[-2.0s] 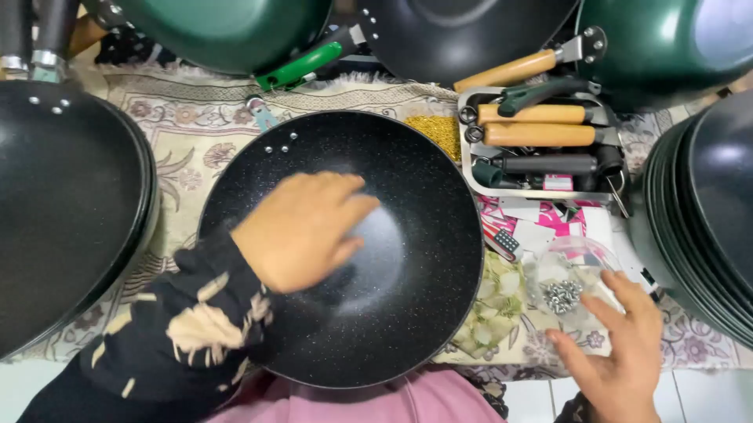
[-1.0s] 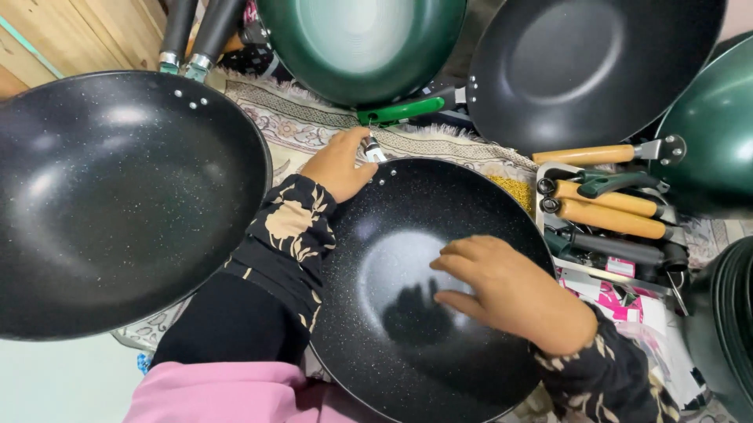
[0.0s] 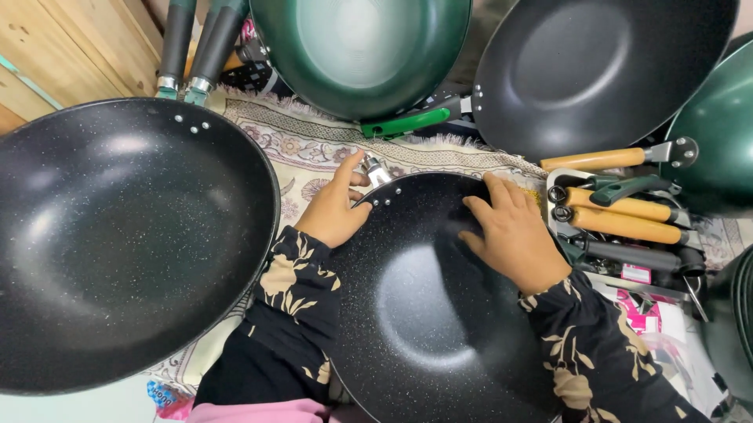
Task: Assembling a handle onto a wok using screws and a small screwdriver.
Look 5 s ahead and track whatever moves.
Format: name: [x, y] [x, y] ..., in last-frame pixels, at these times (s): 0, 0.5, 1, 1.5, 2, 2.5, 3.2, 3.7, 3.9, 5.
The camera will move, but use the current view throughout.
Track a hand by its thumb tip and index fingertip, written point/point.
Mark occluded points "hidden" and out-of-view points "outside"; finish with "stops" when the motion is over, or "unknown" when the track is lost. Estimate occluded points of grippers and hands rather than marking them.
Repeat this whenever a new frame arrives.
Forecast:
black speckled wok: [435, 301] [433, 298] [436, 301] [438, 298] [422, 298] [417, 277] [427, 270] [406, 267] [424, 269] [435, 278]
left hand: [365, 208]/[358, 153] [365, 206]/[381, 180] [369, 207]/[386, 180] [365, 315]/[372, 273] [370, 342]/[377, 300] [385, 382]/[394, 338] [402, 404]/[404, 385] [394, 412]/[399, 372] outside/[462, 398] outside/[590, 419]
right hand: [466, 236]/[469, 200] [467, 237]/[471, 202] [465, 239]/[470, 207] [501, 241]/[502, 213] [532, 348]/[548, 347] [528, 389]/[532, 361] [482, 422]/[487, 410] outside/[583, 401] [623, 417]/[627, 396] [683, 298]/[683, 272]

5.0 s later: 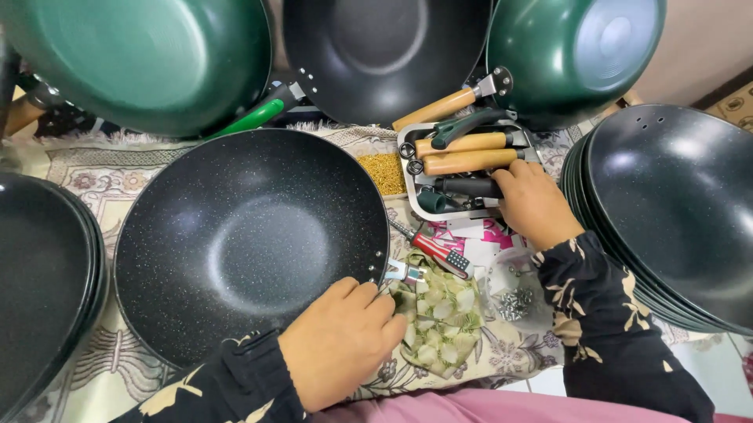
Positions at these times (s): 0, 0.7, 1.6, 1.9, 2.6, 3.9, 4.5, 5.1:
black speckled wok: [255, 251] [243, 252] [243, 252] [243, 252] [250, 256] [242, 244] stops
black cylindrical handle grip: [474, 187] [462, 284] [395, 307] [420, 316] [513, 313] [511, 294] [522, 298] [531, 328]
left hand: [387, 338]/[388, 327] [350, 339]/[339, 272] [303, 326]/[311, 294] [335, 341]/[338, 306] [398, 307]/[397, 284] [392, 278]/[393, 262] [391, 281]/[397, 268] [396, 286]/[398, 277]
right hand: [506, 198]/[498, 176] [471, 325]/[476, 284] [422, 340]/[438, 291] [457, 341]/[469, 295] [555, 349]/[574, 311] [534, 323]/[538, 295] [541, 323]/[543, 299] [539, 332]/[531, 309]

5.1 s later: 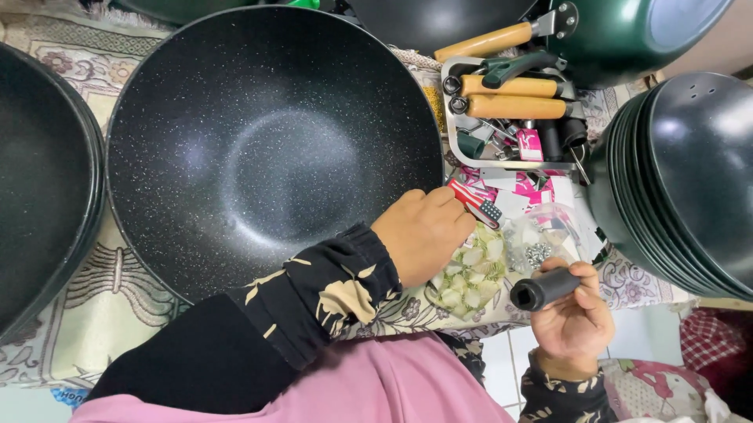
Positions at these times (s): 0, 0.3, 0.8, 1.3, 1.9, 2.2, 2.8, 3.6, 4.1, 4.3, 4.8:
black speckled wok: [279, 162] [278, 163] [280, 163] [280, 164] [279, 165] [279, 167] [273, 172] [280, 181] [276, 183] [273, 186] [279, 190]
black cylindrical handle grip: [547, 287] [541, 290] [534, 266] [533, 256] [526, 255] [528, 254] [513, 229] [514, 219] [512, 218] [509, 222] [517, 232]
left hand: [457, 236]/[463, 226] [457, 236]/[463, 228] [458, 239]/[464, 230] [462, 237]/[464, 232] [459, 236]/[464, 230] [460, 232]/[463, 226] [451, 222]/[456, 203] [482, 341]/[495, 328] [498, 247]/[505, 240] [504, 240]/[509, 236] [505, 246]/[513, 235]
right hand: [580, 294]/[578, 271] [576, 290]/[572, 268] [577, 277]/[572, 253] [579, 274]/[578, 250] [573, 275]/[572, 251] [576, 275]/[587, 249] [561, 249]/[571, 231] [546, 246]/[564, 209] [544, 250]/[563, 211] [543, 257]/[565, 217] [557, 272]/[578, 236]

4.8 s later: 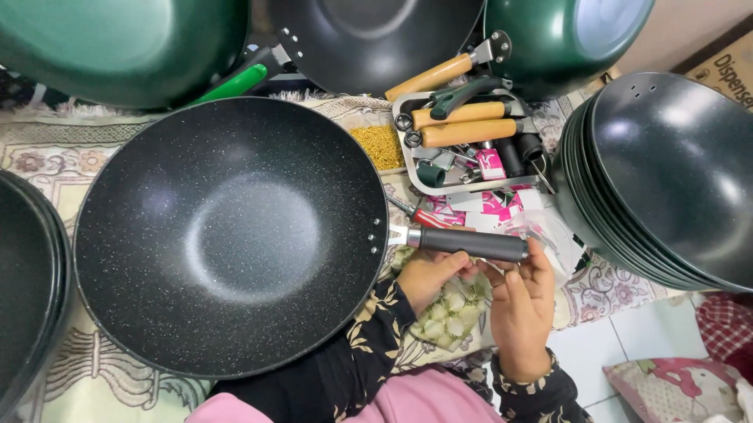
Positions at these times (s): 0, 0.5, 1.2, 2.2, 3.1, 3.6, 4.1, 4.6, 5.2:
flat dark green handle: [465, 95] [465, 95] [465, 95] [465, 95] [465, 95] [465, 95] [465, 95] [465, 95] [477, 77]
left hand: [464, 258]/[472, 247] [463, 258]/[473, 259] [478, 258]/[486, 232] [472, 258]/[480, 231] stops
right hand: [513, 276]/[527, 238] [513, 276]/[525, 240] [512, 274]/[524, 245] [511, 169]/[503, 161] [478, 176]/[469, 167] [459, 179]/[450, 171] [431, 182]/[422, 165] [466, 162]/[457, 146] [436, 125]/[426, 104]

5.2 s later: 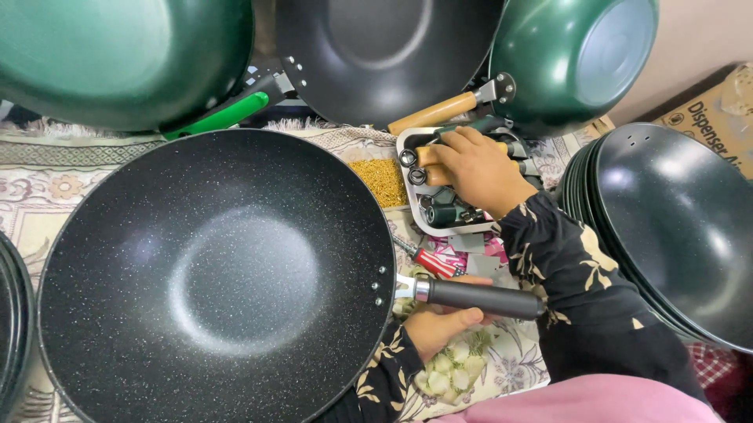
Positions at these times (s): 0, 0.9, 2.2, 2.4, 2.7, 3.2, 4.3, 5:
green end cap with long ring bolt: hidden hidden [485, 130] [524, 196] [636, 331] [683, 381] [568, 313] [557, 307]
flat dark green handle: [482, 125] hidden hidden [485, 151] stops
wooden handle with ring: [459, 174] [461, 174] [460, 190] [476, 187] stops
wooden handle with ring: [452, 154] [452, 155] [447, 171] [464, 170] stops
right hand: [443, 170]/[435, 149] [461, 146]/[460, 138] [467, 187]/[441, 156] [524, 232]/[506, 204] [648, 367]/[670, 365] [722, 405]/[730, 392] [576, 335]/[590, 297] [557, 325]/[567, 292]

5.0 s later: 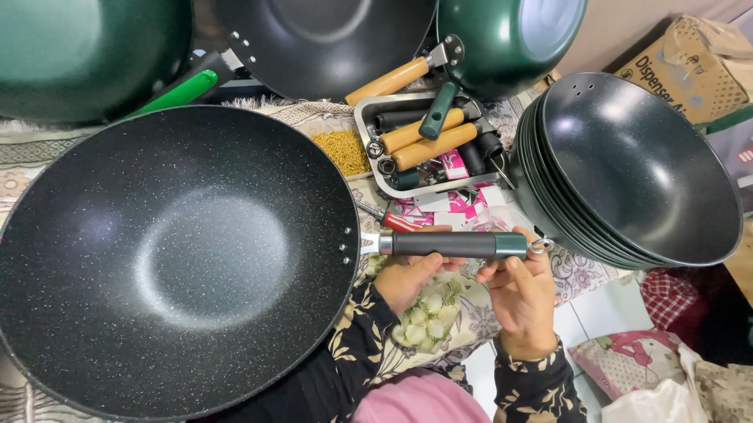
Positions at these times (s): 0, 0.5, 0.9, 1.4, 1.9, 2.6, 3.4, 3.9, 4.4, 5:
left hand: [438, 256]/[447, 226] [468, 266]/[463, 238] [501, 257]/[498, 221] [501, 260]/[495, 227] [505, 270]/[497, 231] [503, 270]/[495, 233] [490, 264]/[490, 228] [464, 243]/[492, 227] stops
right hand: [512, 261]/[520, 230] [507, 243]/[510, 228] [508, 238]/[510, 234] [539, 247]/[535, 230] [531, 247]/[542, 239] [545, 252]/[558, 227] [531, 244]/[535, 225] [523, 260]/[538, 245] [532, 249]/[538, 231] [530, 259]/[541, 245]

